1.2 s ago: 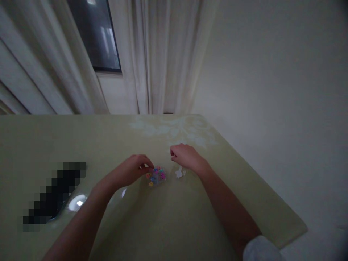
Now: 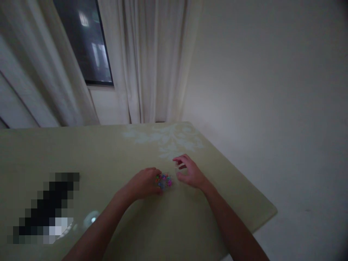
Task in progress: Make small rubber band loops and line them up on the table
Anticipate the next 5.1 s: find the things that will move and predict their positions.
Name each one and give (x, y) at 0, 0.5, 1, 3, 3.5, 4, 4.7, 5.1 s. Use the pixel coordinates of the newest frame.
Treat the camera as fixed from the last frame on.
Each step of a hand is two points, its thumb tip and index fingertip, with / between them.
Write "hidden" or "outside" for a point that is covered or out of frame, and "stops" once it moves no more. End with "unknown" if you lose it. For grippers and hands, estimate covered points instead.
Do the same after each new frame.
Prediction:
small clear plastic box: (164, 182) (159, 185) (159, 186) (188, 151) (188, 151) (188, 151) (182, 154) (154, 191)
clear lid with white bunny: (181, 167) (159, 180) (158, 182) (188, 147) (188, 147) (188, 147) (182, 152) (154, 187)
bunch of colorful rubber bands: (164, 181) (160, 184) (159, 186) (188, 150) (188, 150) (188, 150) (182, 154) (154, 190)
left hand: (159, 190)/(162, 179) (154, 192)/(149, 170) (153, 196)/(156, 180) unknown
right hand: (175, 175)/(172, 162) (167, 189)/(163, 176) (164, 194)/(160, 179) (140, 226)/(140, 210) (139, 219)/(137, 207) (144, 201)/(149, 205) (179, 158)/(182, 152) (154, 203)/(148, 180)

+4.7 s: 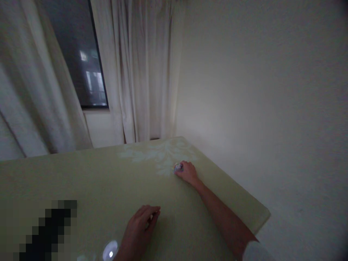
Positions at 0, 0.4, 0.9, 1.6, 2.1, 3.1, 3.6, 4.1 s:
small clear plastic box: (178, 169) (155, 210) (158, 209) (154, 204) (154, 203) (152, 213) (149, 217) (148, 216)
clear lid with white bunny: (178, 167) (154, 205) (158, 204) (154, 198) (154, 197) (153, 207) (150, 210) (149, 209)
bunch of colorful rubber bands: (178, 169) (155, 209) (158, 208) (154, 203) (154, 202) (153, 212) (149, 216) (149, 215)
left hand: (158, 212)/(161, 210) (152, 221)/(150, 199) (155, 221)/(148, 197) (155, 213)/(149, 196) (155, 214)/(150, 195) (143, 199)/(150, 194) (140, 203)/(153, 203) (140, 200)/(151, 203)
right hand: (176, 173)/(178, 167) (155, 224)/(148, 200) (157, 196)/(157, 196) (155, 217)/(154, 194) (156, 218)/(154, 192) (148, 240)/(146, 197) (147, 244)/(145, 200) (148, 241)/(145, 200)

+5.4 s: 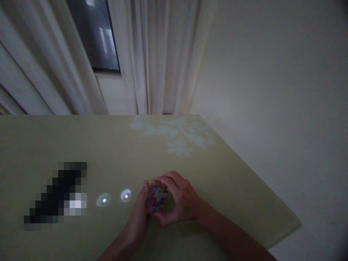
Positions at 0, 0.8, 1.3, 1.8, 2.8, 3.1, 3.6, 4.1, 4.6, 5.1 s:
small clear plastic box: (157, 199) (148, 186) (137, 174) (142, 172) (131, 171) (130, 172) (138, 169) stops
clear lid with white bunny: (159, 195) (186, 161) (189, 159) stops
bunch of colorful rubber bands: (157, 199) (147, 187) (135, 178) (140, 175) (148, 181) (144, 185) (150, 192) (157, 188) (160, 184) (158, 186)
left hand: (151, 180)/(160, 186) (139, 171)/(150, 169) (130, 167)/(134, 160) (148, 175)/(143, 159) (128, 164)/(127, 154) (134, 169)/(125, 157) (139, 176)/(135, 166) (148, 187)/(154, 183) (153, 190)/(157, 186) (155, 199)/(159, 184)
right hand: (155, 218)/(154, 181) (180, 166)/(183, 153) (155, 167)/(151, 161) (148, 164)/(140, 161) (147, 176)/(147, 174) (148, 187)/(149, 182) (155, 186)/(153, 176) (163, 183)/(156, 178) (157, 188)/(152, 185) (158, 203)/(155, 185)

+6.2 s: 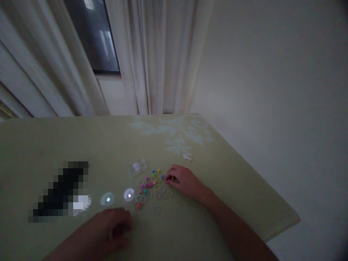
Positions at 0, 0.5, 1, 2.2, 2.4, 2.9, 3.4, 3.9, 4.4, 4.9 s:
small bundle of pale blue rubber bands: hidden hidden hidden (164, 182) (162, 186) (160, 186) (158, 185) (158, 186) (157, 188) (145, 178)
left hand: (123, 236)/(130, 232) (140, 217)/(139, 223) unknown
right hand: (167, 182)/(166, 182) (171, 186)/(170, 186) (167, 187)/(168, 185) (164, 185)/(165, 183) (161, 189)/(162, 185) (157, 188)/(162, 182) (156, 186)/(156, 179) (157, 189)/(157, 183) (155, 191)/(160, 190) (164, 186)/(161, 185)

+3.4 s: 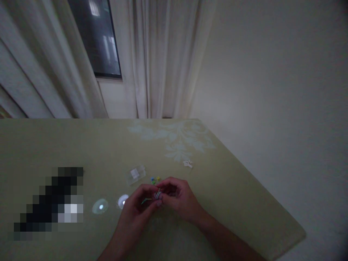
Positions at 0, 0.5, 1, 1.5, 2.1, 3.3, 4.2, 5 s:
small bundle of pale blue rubber bands: (158, 195) (157, 196) (157, 199) (144, 186) (145, 186) (155, 192) (136, 178) (144, 184)
left hand: (162, 200)/(159, 192) (159, 199)/(154, 198) (158, 201)/(148, 205) (147, 185)/(142, 186) (147, 185)/(145, 184) (158, 192)/(152, 190) (140, 181)/(132, 178) (148, 186)/(142, 182)
right hand: (156, 196)/(156, 188) (157, 200)/(156, 193) (155, 202)/(159, 200) (163, 195)/(160, 193) (161, 192)/(160, 192) (159, 197)/(158, 197) (159, 222)/(161, 219) (158, 228)/(161, 220)

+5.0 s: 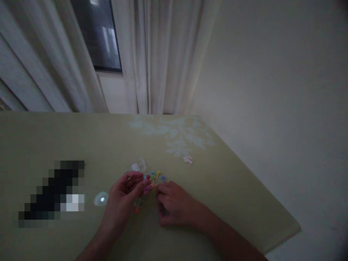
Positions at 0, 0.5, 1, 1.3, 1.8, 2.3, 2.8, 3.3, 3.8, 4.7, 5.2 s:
bunch of colorful rubber bands: (152, 183) (152, 183) (148, 186) (149, 184) (151, 184) (154, 181) (158, 177) (158, 174) stops
small bundle of pale blue rubber bands: (145, 178) (158, 187) (134, 177) (134, 173) (135, 173) (137, 174) (137, 172) (140, 176) (156, 194) stops
left hand: (149, 180)/(142, 176) (161, 190)/(156, 187) (140, 176)/(135, 174) (139, 174)/(133, 173) (139, 174)/(133, 171) (142, 175)/(135, 171) (141, 175)/(134, 168) (145, 179)/(139, 172) (158, 197)/(153, 191) (159, 202)/(143, 204) (157, 200)/(142, 203)
right hand: (158, 219)/(161, 212) (162, 192)/(163, 192) (150, 201)/(143, 194) (154, 194)/(149, 185) (161, 186)/(160, 183) (169, 178)/(166, 175) (146, 209)/(142, 190) (158, 185)/(151, 178) (158, 198)/(154, 189) (159, 195)/(156, 194) (164, 194)/(158, 192)

